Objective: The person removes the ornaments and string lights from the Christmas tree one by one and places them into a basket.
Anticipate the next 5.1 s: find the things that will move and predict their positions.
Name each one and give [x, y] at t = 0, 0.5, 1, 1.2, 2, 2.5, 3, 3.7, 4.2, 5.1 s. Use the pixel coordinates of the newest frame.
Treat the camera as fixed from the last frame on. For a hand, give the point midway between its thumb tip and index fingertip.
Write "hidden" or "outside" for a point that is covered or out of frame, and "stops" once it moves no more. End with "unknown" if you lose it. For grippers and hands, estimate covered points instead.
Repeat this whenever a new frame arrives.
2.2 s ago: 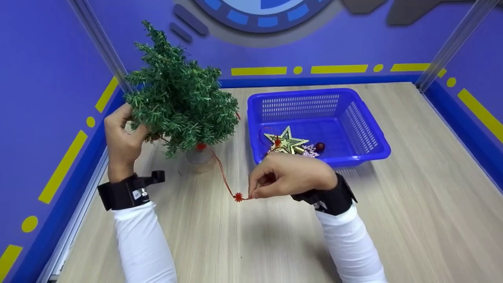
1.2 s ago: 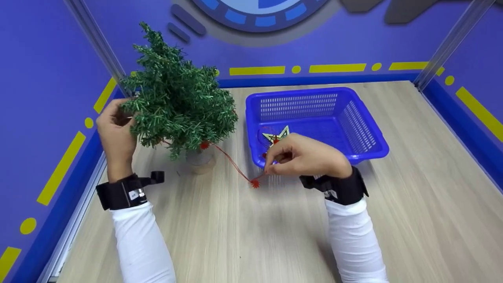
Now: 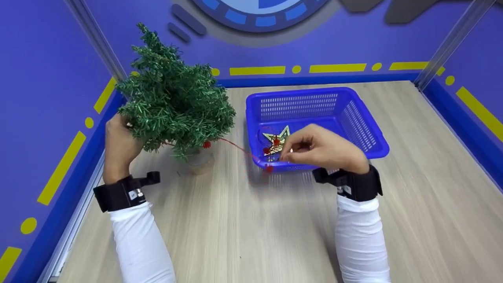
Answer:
red string lights: [255, 159] [251, 142] [248, 144] [248, 144] [218, 150] [211, 164] [213, 173] [214, 175] [217, 163] [202, 181]
left hand: [150, 124] [146, 128] [147, 128] [147, 129] [147, 130] [150, 128] [155, 131] [144, 122] [155, 138] [144, 128]
right hand: [286, 163] [281, 144] [255, 145] [235, 143] [223, 156] [218, 173] [225, 179] [225, 182] [231, 169] [215, 185]

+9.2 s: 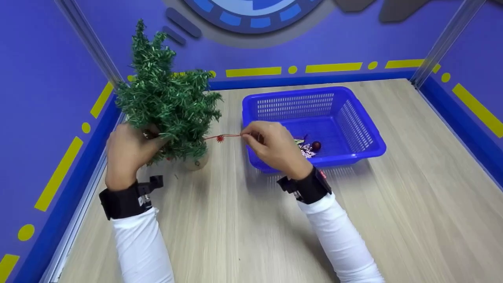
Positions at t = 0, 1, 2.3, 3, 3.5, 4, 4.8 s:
red string lights: [231, 136] [225, 142] [229, 140] [234, 138] [216, 195] [212, 201] [209, 199]
left hand: [163, 139] [163, 134] [164, 138] [166, 135] [165, 136] [165, 138] [178, 135]
right hand: [244, 141] [237, 144] [248, 137] [253, 135] [230, 195] [225, 204] [221, 210]

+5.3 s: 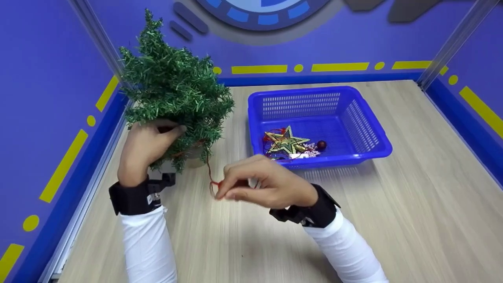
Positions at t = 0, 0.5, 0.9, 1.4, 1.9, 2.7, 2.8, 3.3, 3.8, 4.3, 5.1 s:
red string lights: [215, 186] [247, 133] [253, 158] [261, 130] [277, 122] [261, 143] [260, 147] [262, 140] [262, 140] [218, 166] [208, 172]
left hand: [188, 131] [187, 132] [187, 133] [187, 133] [187, 132] [181, 130] [175, 128] [134, 126] [152, 118] [136, 117] [131, 118]
right hand: [227, 194] [270, 127] [273, 144] [285, 118] [309, 102] [297, 130] [296, 133] [285, 128] [235, 151] [224, 167] [217, 182]

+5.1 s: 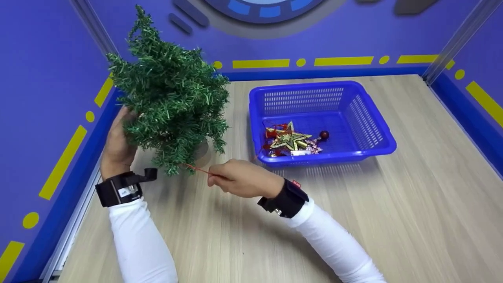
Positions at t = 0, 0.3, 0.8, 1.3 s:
red string lights: [207, 172] [214, 159] [217, 154] hidden
left hand: [131, 113] [131, 113] [138, 122] unknown
right hand: [214, 185] [219, 172] [228, 161] unknown

